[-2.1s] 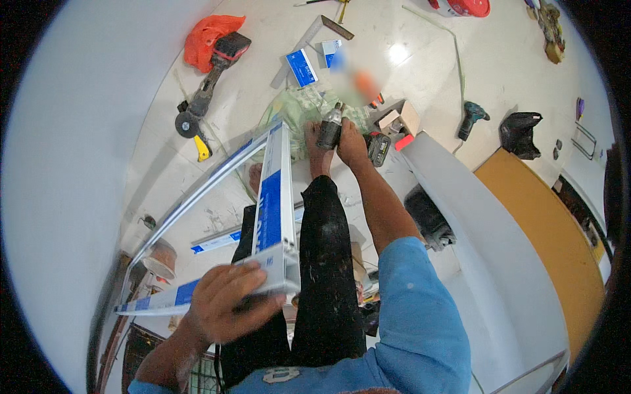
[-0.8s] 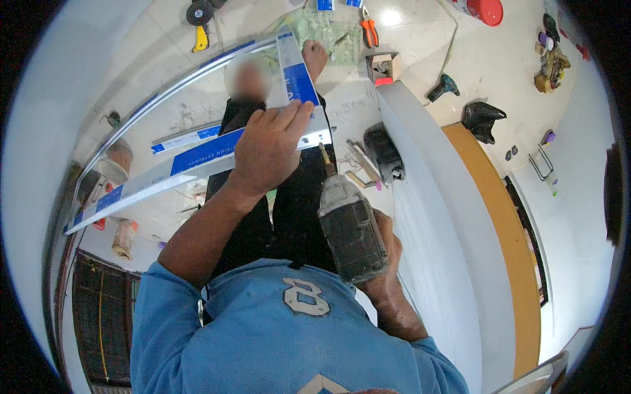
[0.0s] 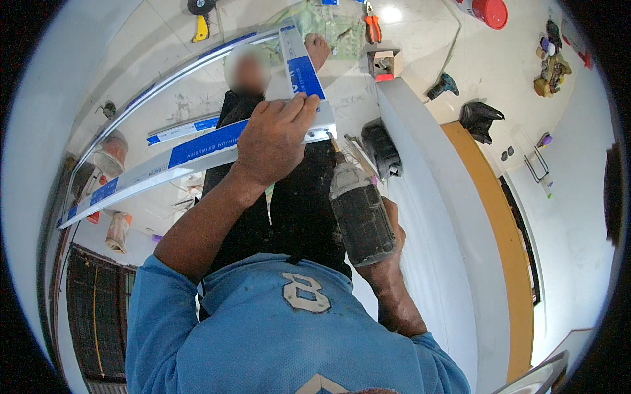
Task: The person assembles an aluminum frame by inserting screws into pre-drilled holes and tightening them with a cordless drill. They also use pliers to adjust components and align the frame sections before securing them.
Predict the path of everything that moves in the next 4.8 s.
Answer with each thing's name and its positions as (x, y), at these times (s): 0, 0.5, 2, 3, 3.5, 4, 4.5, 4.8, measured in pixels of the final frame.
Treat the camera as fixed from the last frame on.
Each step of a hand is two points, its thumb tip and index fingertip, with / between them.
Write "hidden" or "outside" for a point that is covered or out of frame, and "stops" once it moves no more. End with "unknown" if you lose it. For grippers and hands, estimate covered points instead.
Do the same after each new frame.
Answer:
aluminum frame with blue and white film: (202, 153) (203, 153) (204, 149) (251, 125) (139, 171) (137, 174) (134, 166) (134, 164)
black and gray cordless drill: (361, 215) (356, 214) (353, 211) (351, 206) (363, 193) (371, 188) (380, 170) (383, 169)
left hand: (299, 126)/(312, 98) (301, 125)/(315, 98) (304, 122)/(316, 97) (226, 157)/(249, 106) (237, 156)/(257, 108) (233, 156)/(252, 106) (234, 143)/(253, 88) (235, 140)/(252, 88)
right hand: (336, 232)/(366, 198) (336, 230)/(364, 197) (334, 228)/(370, 169) (335, 219)/(371, 171) (334, 211)/(359, 162) (339, 205)/(359, 160) (334, 186)/(351, 142) (334, 180)/(348, 137)

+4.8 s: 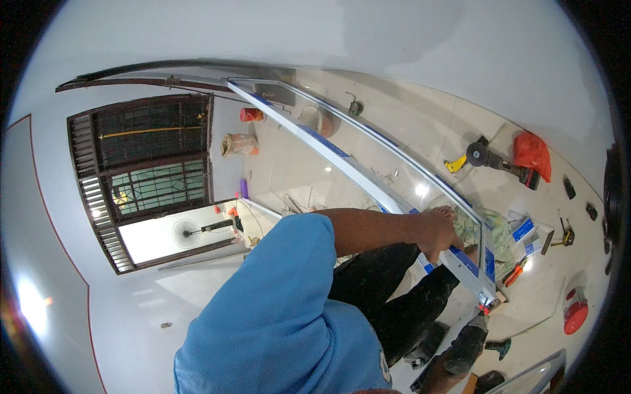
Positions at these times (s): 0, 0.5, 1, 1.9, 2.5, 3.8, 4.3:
aluminum frame with blue and white film: (370, 182) (445, 253) (449, 256) (450, 254) (446, 252) (486, 274) (486, 268)
black and gray cordless drill: (465, 348) (455, 345) (465, 349) (466, 344) (460, 349) (486, 268) (488, 245)
left hand: (426, 259)/(460, 249) (419, 252)/(452, 244) (422, 254)/(454, 246) (423, 252)/(453, 244) (419, 248)/(451, 241) (460, 285)/(473, 288) (455, 303)/(463, 293)
right hand: (446, 332)/(469, 321) (441, 346)/(477, 334) (450, 345)/(484, 332) (450, 345)/(485, 328) (438, 348)/(477, 331) (481, 273)/(493, 274) (494, 253)/(498, 255)

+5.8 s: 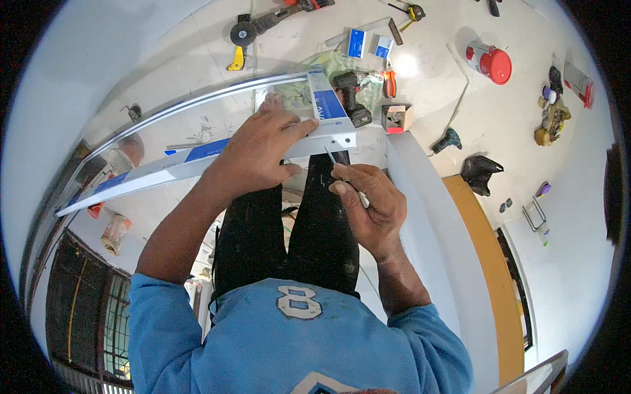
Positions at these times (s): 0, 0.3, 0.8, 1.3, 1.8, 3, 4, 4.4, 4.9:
aluminum frame with blue and white film: (207, 158) (210, 152) (209, 152) (210, 150) (211, 150) (217, 150) (220, 146) stops
black and gray cordless drill: (349, 94) (349, 94) (349, 94) (349, 94) (349, 94) (423, 180) (380, 214) (363, 219) (358, 211)
long silver screw: (330, 157) (342, 143) (340, 139) (337, 141) (337, 144) (331, 135) (341, 131) stops
left hand: (291, 171)/(311, 119) (292, 152)/(321, 112) (290, 147)/(315, 111) (296, 150)/(313, 116) (297, 151)/(314, 114) (293, 142)/(316, 112) (306, 142)/(324, 111) (302, 135)/(320, 109) (308, 140)/(321, 111)
right hand: (342, 179)/(341, 166) (344, 170)/(346, 155) (340, 156)/(341, 141) (337, 152)/(338, 140) (335, 149)/(344, 148) (395, 188)/(421, 178) (363, 228)/(386, 184) (363, 228)/(381, 177) (363, 220)/(375, 167)

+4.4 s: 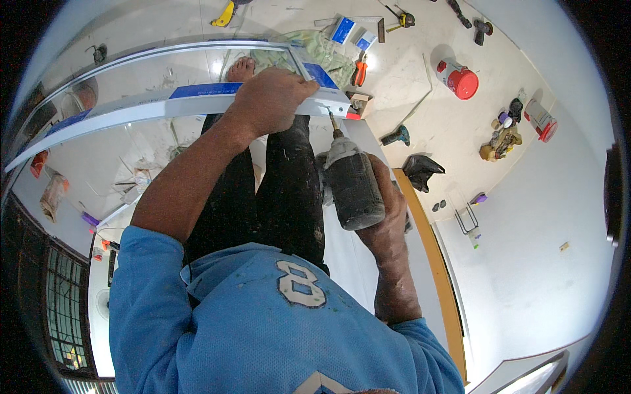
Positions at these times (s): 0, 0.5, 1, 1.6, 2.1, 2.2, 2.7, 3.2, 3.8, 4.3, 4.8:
aluminum frame with blue and white film: (197, 98) (199, 98) (205, 98) (204, 98) (204, 97) (204, 97) (203, 97) (200, 101) (188, 106) (126, 112) (98, 112)
black and gray cordless drill: (353, 185) (361, 175) (362, 170) (361, 164) (359, 163) (358, 163) (357, 162) (406, 156) (325, 65) (320, 67) (315, 70)
left hand: (286, 103)/(310, 83) (291, 109)/(310, 85) (290, 107)/(311, 87) (301, 104)/(306, 89) (301, 105)/(308, 88) (302, 104)/(308, 88) (299, 104)/(306, 89) (291, 107)/(307, 90) (288, 124)/(302, 99) (260, 118)/(261, 80) (161, 127)/(133, 115)
right hand: (337, 198)/(362, 154) (344, 189)/(366, 143) (355, 185)/(369, 136) (356, 182)/(368, 133) (356, 176)/(369, 130) (356, 176)/(368, 130) (360, 173)/(366, 130) (390, 165)/(412, 123) (316, 76)/(327, 67) (379, 49)/(377, 44) (149, 108)/(156, 72)

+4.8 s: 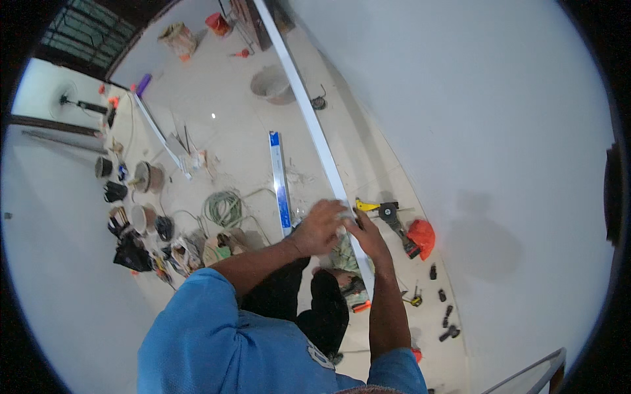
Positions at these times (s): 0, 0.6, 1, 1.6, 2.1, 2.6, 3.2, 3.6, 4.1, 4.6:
aluminum frame with blue and white film: (330, 172) (324, 122) (364, 130) (384, 111) (419, 87) (573, 61) hidden hidden hidden hidden
left hand: (335, 235)/(348, 219) (319, 166)/(315, 172) (329, 145)/(320, 145) (353, 163)/(348, 166) (385, 215)/(380, 217) (381, 203)/(374, 197) (330, 142)/(326, 101) (245, 87)/(251, 37) outside unknown
right hand: (344, 222)/(353, 209) (329, 166)/(342, 142) (336, 169)/(354, 150) (396, 222)/(407, 190) (459, 371)/(484, 335) outside outside/(503, 378) unknown

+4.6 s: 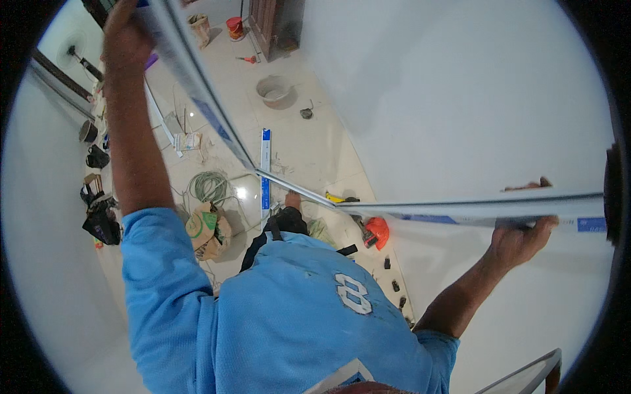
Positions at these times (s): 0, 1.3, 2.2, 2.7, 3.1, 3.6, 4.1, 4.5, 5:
aluminum frame with blue and white film: (394, 211) (293, 65) (254, 148) (301, 94) (315, 86) (337, 58) (319, 57) (322, 88) (239, 148)
left hand: outside (230, 227)/(222, 216) (277, 149)/(274, 139) (283, 131)/(284, 123) (285, 126)/(286, 118) (284, 121)/(287, 112) (272, 140)/(271, 140) (289, 180)/(286, 192) (322, 182)/(322, 191)
right hand: (554, 217)/(542, 178) outside (313, 0)/(293, 6) (293, 0)/(278, 6) (300, 9)/(286, 17) (309, 5)/(295, 7) outside/(283, 3) (305, 8)/(291, 18) (324, 23)/(303, 42)

